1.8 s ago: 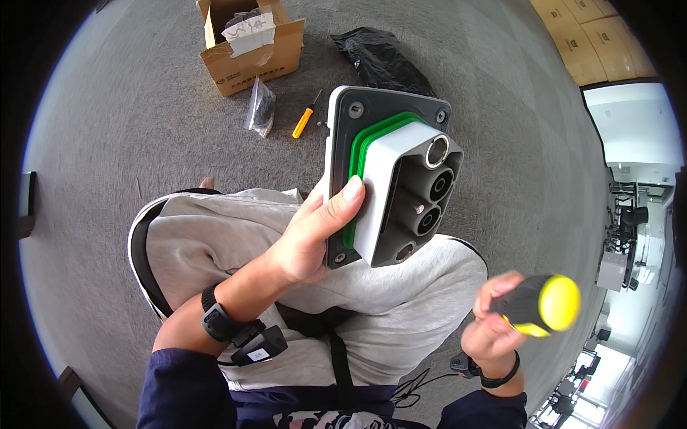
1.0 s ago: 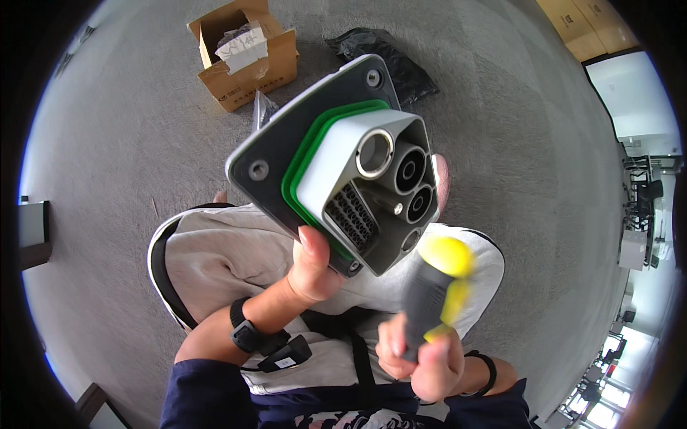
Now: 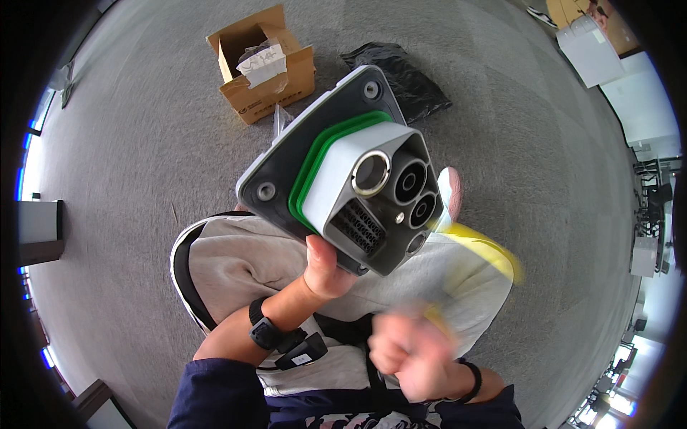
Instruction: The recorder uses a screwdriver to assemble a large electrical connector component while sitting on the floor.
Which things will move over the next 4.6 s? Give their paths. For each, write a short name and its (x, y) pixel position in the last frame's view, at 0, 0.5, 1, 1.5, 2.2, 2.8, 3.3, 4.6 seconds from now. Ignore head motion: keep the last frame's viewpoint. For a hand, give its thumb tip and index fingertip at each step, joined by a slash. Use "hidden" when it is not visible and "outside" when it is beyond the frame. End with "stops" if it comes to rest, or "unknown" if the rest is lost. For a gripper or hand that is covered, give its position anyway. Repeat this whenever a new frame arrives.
large gray electrical connector: (348, 174) (336, 171) (350, 168) (351, 171) (348, 167) (339, 164) (450, 241) (456, 250)
black and yellow screwdriver: (456, 284) (491, 338) (520, 353) (415, 276) (501, 315) (540, 314) (534, 175) hidden
left hand: (297, 241)/(365, 179) (277, 232)/(353, 177) (292, 225)/(369, 172) (259, 246)/(334, 180) (286, 219)/(363, 167) (261, 204)/(339, 152) (415, 302)/(421, 162) (415, 295)/(403, 249)
right hand: (469, 363)/(411, 357) (467, 358)/(403, 354) (507, 376)/(439, 359) (467, 359)/(407, 346) (497, 357)/(424, 349) (529, 357)/(450, 346) (409, 249)/(469, 185) (439, 256)/(474, 209)

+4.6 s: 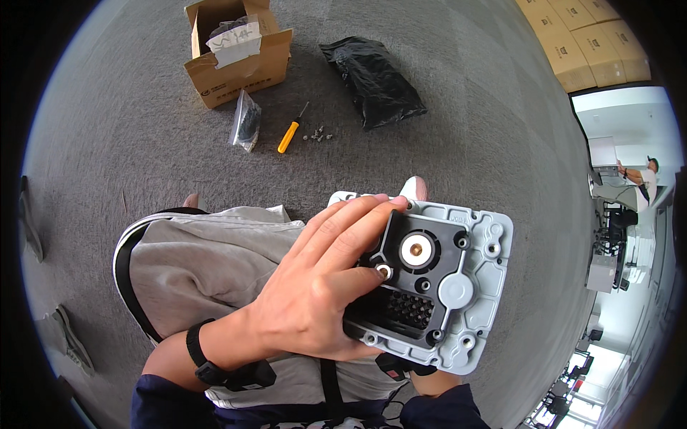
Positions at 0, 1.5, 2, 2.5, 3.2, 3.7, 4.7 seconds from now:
large gray electrical connector: (429, 279) (440, 262) (427, 240) (391, 210) (381, 205) (383, 209) (382, 201)
black and yellow screwdriver: hidden hidden (522, 182) (510, 194) (494, 198) (483, 192) (495, 192)
left hand: (382, 326)/(373, 277) (378, 225)/(373, 208) (326, 199)/(358, 175) (354, 244)/(328, 151) (365, 243)/(328, 150) (371, 261)/(338, 157) (371, 209)/(329, 137)
right hand: (409, 283)/(450, 233) (430, 254)/(442, 215) (467, 235)/(465, 199) (487, 233)/(466, 207) (411, 248)/(440, 182) (417, 247)/(431, 185) (440, 245)/(433, 192)

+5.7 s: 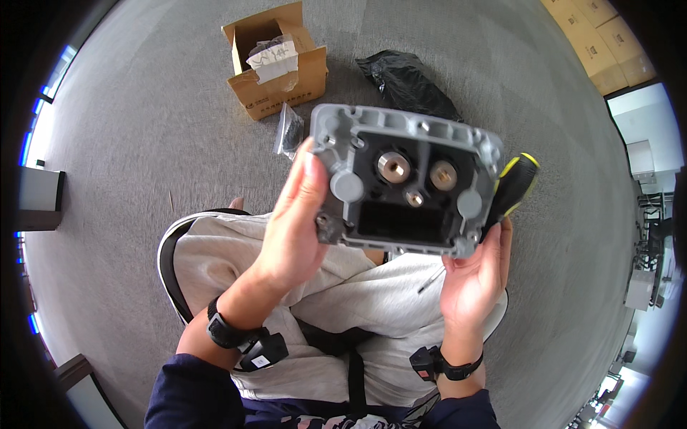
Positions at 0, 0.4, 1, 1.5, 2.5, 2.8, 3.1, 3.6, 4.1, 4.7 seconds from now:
large gray electrical connector: (406, 182) (351, 135) (356, 153) (365, 159) (370, 201) (372, 193) (362, 184) stops
black and yellow screwdriver: (509, 193) (493, 269) (500, 342) (469, 311) (497, 206) (503, 209) (509, 212) (514, 214) (518, 217) (512, 211)
left hand: (298, 153)/(339, 129) (250, 135)/(283, 105) (274, 158)/(295, 114) (283, 156)/(307, 119) (330, 183)/(333, 179) (331, 172)/(338, 166) (318, 188)/(322, 188) (297, 180)/(304, 178) (341, 135)/(333, 132) (409, 137)/(404, 138)
right hand: (503, 232)/(488, 197) (453, 309)/(446, 256) (451, 364)/(417, 316) (374, 323)/(386, 308) (501, 215)/(483, 218) unknown

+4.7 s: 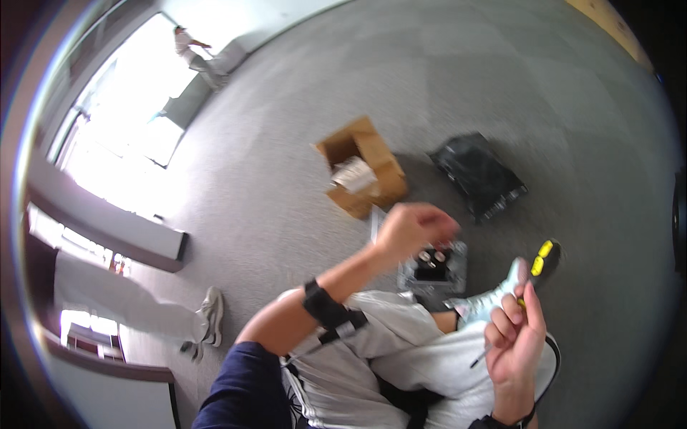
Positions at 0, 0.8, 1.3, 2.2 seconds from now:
black and yellow screwdriver: (539, 270) (444, 245) (457, 258) (523, 237)
left hand: (449, 223)/(448, 223) (411, 285)/(412, 275) (419, 293)/(424, 280) (402, 234)/(402, 231)
right hand: (532, 283)/(523, 287) (428, 277)/(431, 284) (435, 283)/(443, 290) (514, 241)/(503, 248)

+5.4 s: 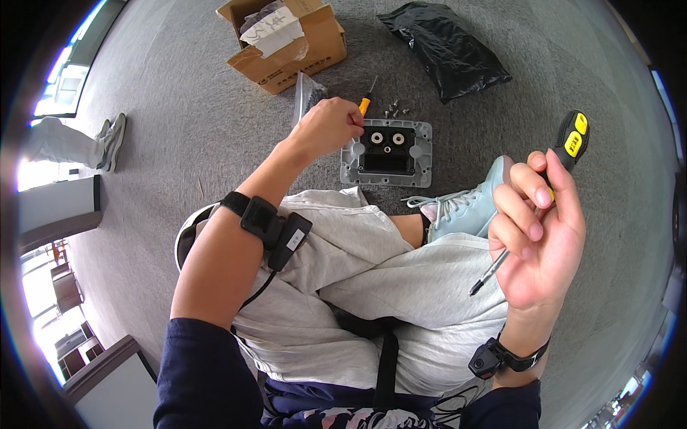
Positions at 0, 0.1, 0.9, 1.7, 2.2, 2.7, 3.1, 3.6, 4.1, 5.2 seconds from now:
black and yellow screwdriver: hidden hidden (550, 197) (524, 112) (554, 99) (540, 101) (540, 100) (430, 78) (409, 84) (397, 86)
left hand: (358, 127)/(356, 123) (359, 128)/(357, 123) (413, 174)/(415, 164) (275, 58)/(301, 58) unknown

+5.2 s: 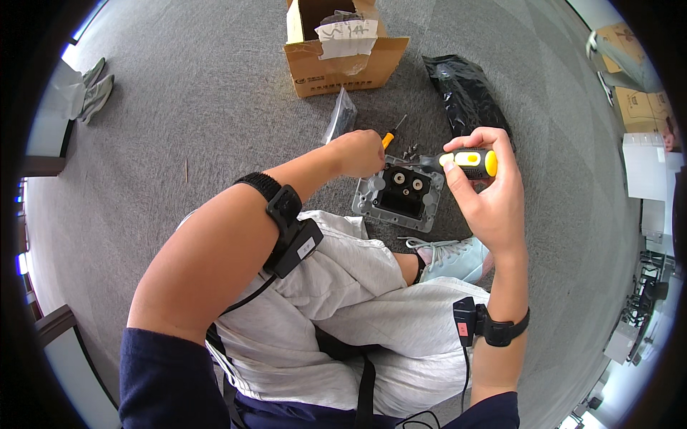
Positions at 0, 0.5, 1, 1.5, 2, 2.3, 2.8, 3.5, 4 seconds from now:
black and yellow screwdriver: (464, 163) (455, 180) (456, 144) (445, 141) (444, 149) (441, 153) (412, 145) (417, 154) (425, 153)
left hand: (379, 163)/(374, 163) (379, 163)/(375, 163) (381, 162)/(376, 162) (376, 162)/(374, 164) (378, 166)/(376, 165) (379, 164)/(377, 163) (370, 166)/(377, 158) (357, 165)/(367, 148) (361, 161)/(366, 149)
right hand: (451, 159)/(469, 143) (442, 181)/(455, 157) (435, 146)/(457, 124) (431, 148)/(444, 120) (431, 153)/(444, 122) (424, 162)/(445, 129) (422, 171)/(437, 135) (408, 172)/(432, 141) (409, 168)/(434, 131)

